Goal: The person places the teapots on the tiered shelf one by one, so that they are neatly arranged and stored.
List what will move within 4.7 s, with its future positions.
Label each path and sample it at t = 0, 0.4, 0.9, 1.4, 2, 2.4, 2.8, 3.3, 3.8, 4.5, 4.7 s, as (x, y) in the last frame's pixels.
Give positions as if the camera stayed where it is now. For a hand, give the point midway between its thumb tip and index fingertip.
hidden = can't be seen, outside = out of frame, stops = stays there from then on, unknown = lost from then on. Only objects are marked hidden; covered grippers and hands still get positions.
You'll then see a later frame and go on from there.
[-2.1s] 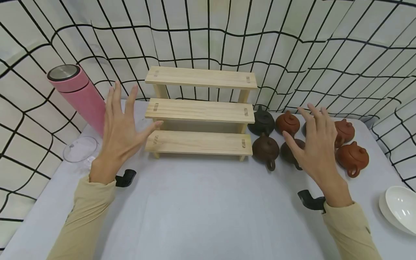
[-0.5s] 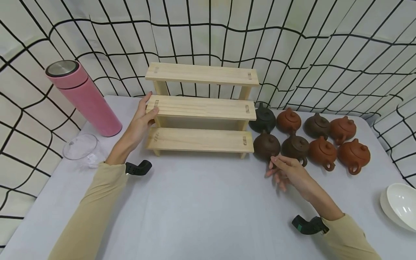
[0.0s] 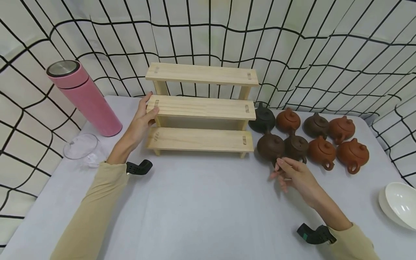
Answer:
dark brown clay teapot: (270, 147) (277, 132) (240, 102) (203, 72) (176, 53) (170, 54) (171, 59) stops
right hand: (267, 165) (274, 156) (243, 126) (207, 93) (176, 69) (169, 70) (167, 73) (156, 75) (161, 74) (224, 123) (254, 134)

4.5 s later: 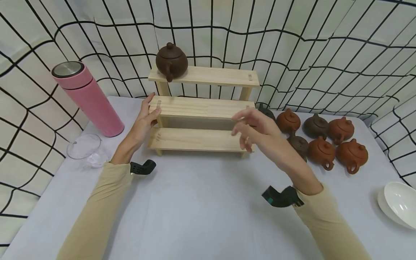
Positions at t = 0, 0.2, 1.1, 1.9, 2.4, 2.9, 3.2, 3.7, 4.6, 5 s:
dark brown clay teapot: (298, 147) (298, 147) (298, 147) (292, 148) (291, 148) (295, 128) (274, 101) (230, 65) (211, 64) (207, 63)
right hand: (227, 123) (255, 134) (294, 162) (287, 162) (287, 163) (295, 146) (278, 119) (232, 78) (207, 74) (197, 74)

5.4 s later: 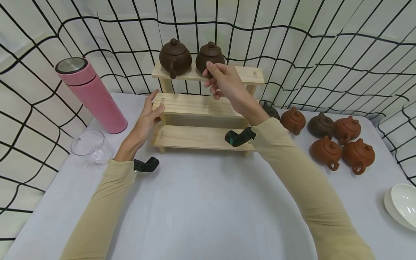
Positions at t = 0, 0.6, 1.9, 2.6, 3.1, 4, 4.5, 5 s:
red-brown clay teapot: (326, 152) (326, 152) (326, 151) (322, 150) (322, 150) (294, 85) (256, 56) (247, 62)
right hand: (198, 71) (222, 85) (319, 165) (315, 162) (316, 162) (300, 100) (259, 67) (246, 71)

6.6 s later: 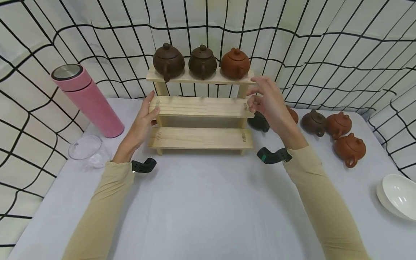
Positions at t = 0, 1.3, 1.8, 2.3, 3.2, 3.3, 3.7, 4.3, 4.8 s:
red-brown clay teapot: (350, 148) (350, 145) (348, 148) (348, 149) (347, 139) (344, 135) (288, 115) (187, 109) (177, 101)
right hand: (246, 80) (332, 153) (323, 156) (325, 149) (326, 147) (322, 145) (275, 137) (187, 130) (174, 120)

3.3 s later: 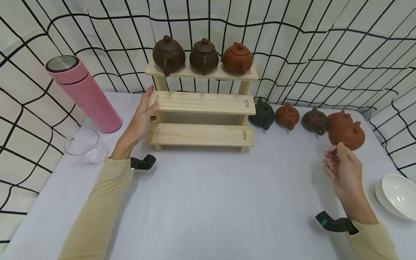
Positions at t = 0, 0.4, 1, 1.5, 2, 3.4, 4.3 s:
red-brown clay teapot: (346, 135) (291, 113) (187, 105) (177, 97) (174, 96) stops
right hand: (324, 144) (277, 136) (187, 127) (174, 117) (166, 115) (224, 121) (255, 126)

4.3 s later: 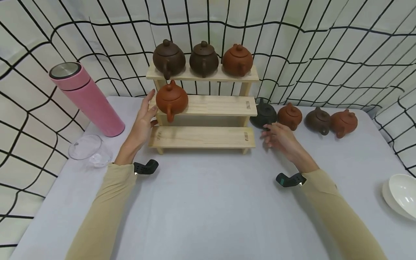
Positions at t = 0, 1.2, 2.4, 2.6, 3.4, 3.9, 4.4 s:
black clay teapot: (264, 115) (285, 101) (219, 105) (218, 104) (210, 98) stops
right hand: (257, 127) (283, 117) (223, 119) (220, 118) (202, 115) (204, 114) (245, 99)

